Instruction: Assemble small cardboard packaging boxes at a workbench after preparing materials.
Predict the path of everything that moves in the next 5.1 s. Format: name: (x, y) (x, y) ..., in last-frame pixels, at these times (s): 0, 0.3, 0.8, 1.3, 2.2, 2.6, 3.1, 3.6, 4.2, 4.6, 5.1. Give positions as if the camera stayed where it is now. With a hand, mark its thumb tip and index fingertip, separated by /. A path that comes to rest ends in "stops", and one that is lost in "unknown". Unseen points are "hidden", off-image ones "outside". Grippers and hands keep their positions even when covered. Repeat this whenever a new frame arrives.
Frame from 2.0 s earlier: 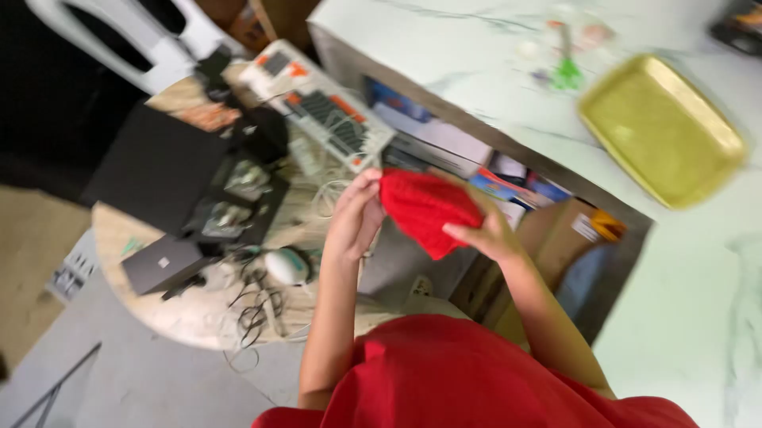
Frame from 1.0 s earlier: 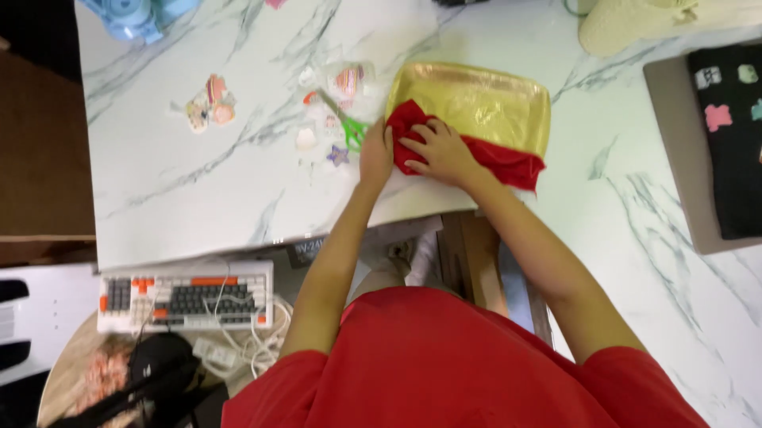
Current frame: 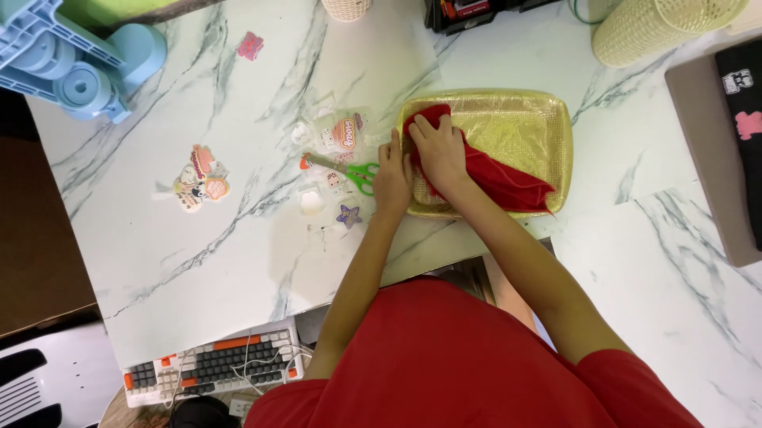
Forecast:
red cloth: (474, 166) (492, 165) (477, 165) (480, 166) (503, 150) (557, 173) (499, 237) (527, 196) (550, 163) (564, 143) (564, 143)
gold tray: (485, 153) (486, 154) (494, 155) (496, 157) (507, 152) (510, 156) (528, 165) (522, 154) (608, 167) outside outside
left hand: (408, 155)/(393, 128) (409, 152)/(393, 126) (415, 152)/(400, 125) (416, 153)/(402, 126) (424, 152)/(405, 122) (428, 147)/(414, 119) (430, 151)/(418, 124) (435, 144)/(417, 116) (456, 148)/(432, 115) (631, 250)/(641, 230) (709, 326)/(722, 314)
right hand: (421, 146)/(414, 127) (457, 132)/(453, 119) (428, 140)/(422, 116) (432, 140)/(427, 120) (458, 129)/(447, 113) (547, 146)/(555, 135) (460, 198)/(469, 196) (557, 167)/(571, 166) (646, 209)/(648, 189) (723, 417)/(708, 398) outside

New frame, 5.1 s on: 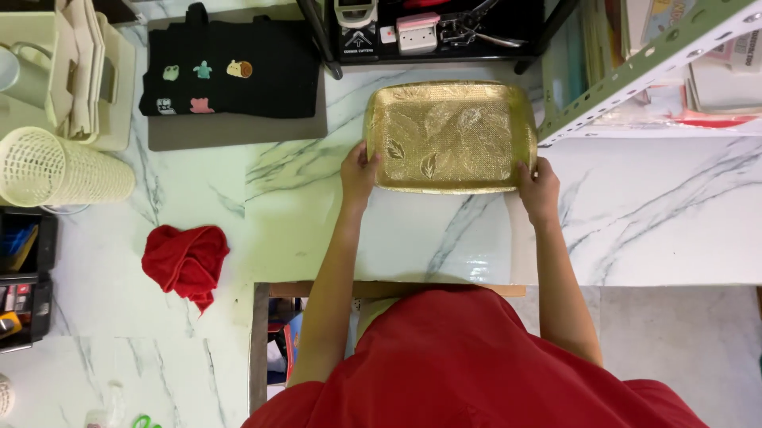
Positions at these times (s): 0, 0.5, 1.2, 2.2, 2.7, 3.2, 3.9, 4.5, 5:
gold tray: (450, 137) (450, 133) (403, 164) stops
green-handled scissors: (143, 422) (143, 422) (143, 422) outside outside outside (149, 421) (124, 410) outside
left hand: (378, 154)/(372, 139) (375, 171)/(367, 154) (260, 302)/(252, 287) outside outside outside outside outside outside
right hand: (520, 163)/(520, 172) (519, 176)/(534, 157) (266, 306)/(249, 296) (147, 421)/(121, 427) (150, 427)/(136, 419) (155, 418)/(147, 408) (167, 412)/(164, 402) (143, 394)/(128, 386) (113, 424)/(72, 417)

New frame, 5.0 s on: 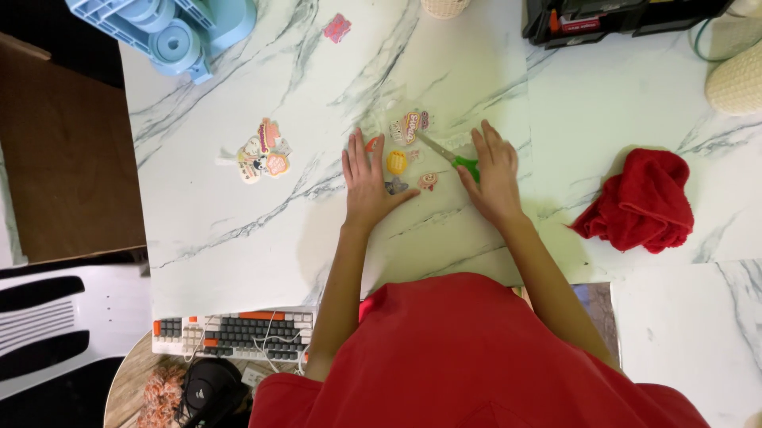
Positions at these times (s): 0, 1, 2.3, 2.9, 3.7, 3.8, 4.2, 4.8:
red cloth: (641, 202) (677, 198) outside outside outside outside outside outside
green-handled scissors: (456, 160) (436, 175) stops
empty cream mesh basket: (736, 81) (736, 81) (712, 97) (471, 55) (526, 49) stops
left hand: (421, 196)/(378, 135) (494, 183)/(504, 158) (725, 146)/(731, 147) (465, 114)/(470, 99) (642, 208)/(652, 206) (678, 227)/(689, 226) (753, 246)/outside outside
right hand: (461, 168)/(473, 134) (617, 199)/(673, 161) (693, 228)/outside (489, 131)/(519, 75) (714, 258)/(761, 230) (731, 271)/outside (743, 286)/outside outside

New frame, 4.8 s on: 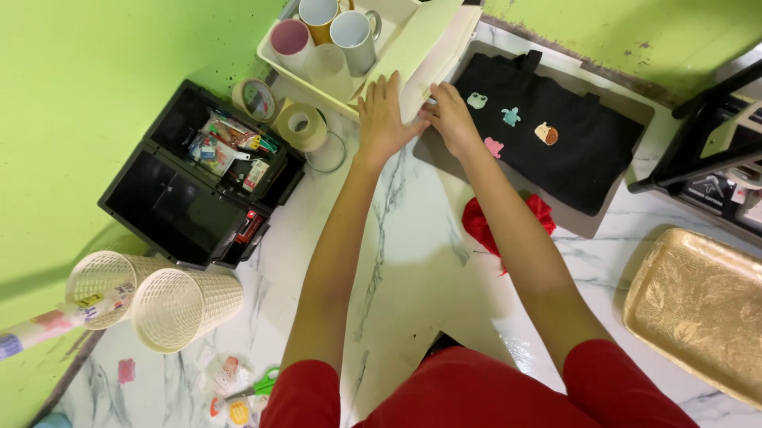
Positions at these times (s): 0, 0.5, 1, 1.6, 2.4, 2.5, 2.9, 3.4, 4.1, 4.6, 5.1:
stack of flat white box blanks: (423, 53) (436, 58) (394, 235) (393, 258) (393, 275) stops
small white cardboard box: hidden hidden hidden hidden (374, 287) (375, 291) (386, 348) (394, 368) (401, 364) (416, 353) (429, 341)
left hand: (423, 124)/(392, 70) (393, 125)/(397, 96) (361, 268)/(364, 262) (379, 303)/(353, 281) (346, 324)/(329, 290) (346, 327)/(332, 291) (384, 397)/(338, 317) (396, 423)/(350, 338) (387, 418)/(393, 347) (410, 407)/(409, 337) (422, 397)/(421, 338)
right hand: (435, 88)/(434, 82) (440, 127)/(434, 95) (452, 252)/(450, 236) (442, 297)/(447, 272) (408, 340)/(417, 293) (411, 341)/(414, 294) (402, 333)/(386, 315) (397, 323)/(382, 319) (403, 348)/(405, 304) (417, 343)/(417, 303) (435, 312)/(438, 298)

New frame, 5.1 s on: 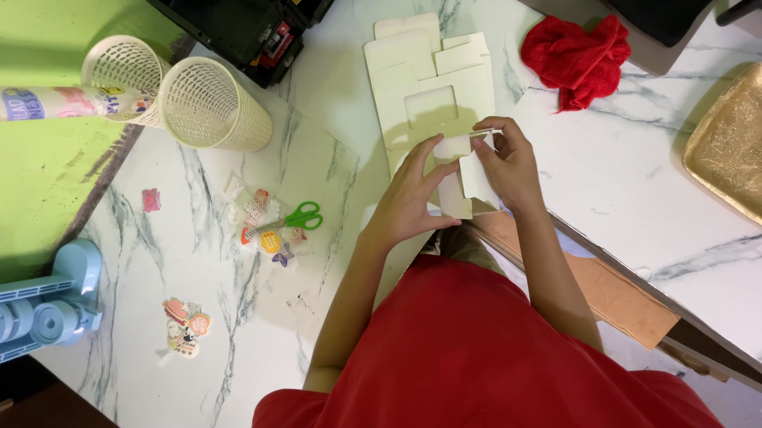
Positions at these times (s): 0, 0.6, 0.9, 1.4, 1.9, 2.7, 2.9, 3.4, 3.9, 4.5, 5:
small white cardboard box: (464, 172) (480, 166) (478, 166) (476, 168) (477, 163) (471, 166) (471, 164) (465, 166) stops
left hand: (456, 225)/(457, 165) (475, 213)/(474, 177) (471, 217)/(470, 191) (468, 217)/(466, 198) (469, 209)/(472, 189) (473, 211)/(467, 191) (474, 209)/(471, 189) (464, 197)/(462, 184) (460, 190)/(462, 179) (465, 199)/(467, 168) (469, 219)/(459, 140)
right hand: (472, 144)/(475, 128) (504, 130)/(501, 129) (501, 131)/(502, 131) (501, 132)/(502, 129) (481, 149)/(503, 120) (466, 168)/(486, 125) (470, 174)/(486, 122) (485, 219)/(504, 114) (480, 182)/(493, 121) (486, 179)/(495, 116) (478, 201)/(494, 122)

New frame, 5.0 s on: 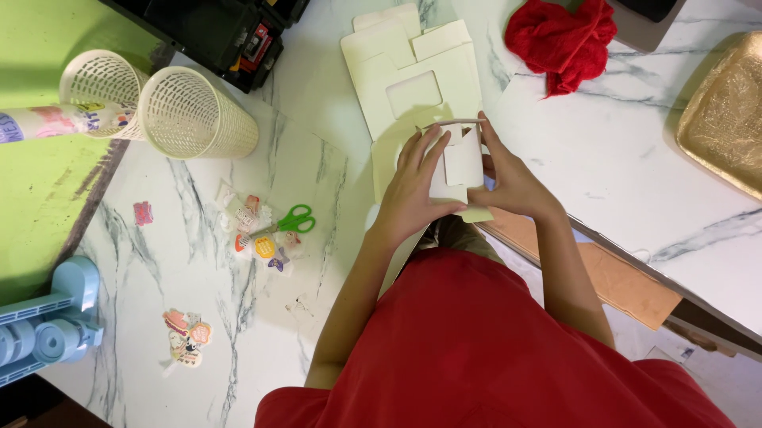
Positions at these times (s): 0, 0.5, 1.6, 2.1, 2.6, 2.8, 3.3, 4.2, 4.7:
left hand: (463, 213)/(449, 134) (462, 210)/(446, 131) (440, 186)/(433, 181) (444, 189)/(450, 163) (436, 187)/(449, 149) (433, 188)/(414, 137) (457, 197)/(440, 146) (461, 198)/(427, 136) (460, 196)/(426, 136)
right hand: (472, 195)/(484, 114) (463, 195)/(461, 140) (457, 172)/(466, 127) (461, 169)/(442, 141) (483, 160)/(477, 124) (461, 167)/(452, 136) (457, 171)/(462, 121) (440, 151)/(452, 132) (444, 150)/(458, 131)

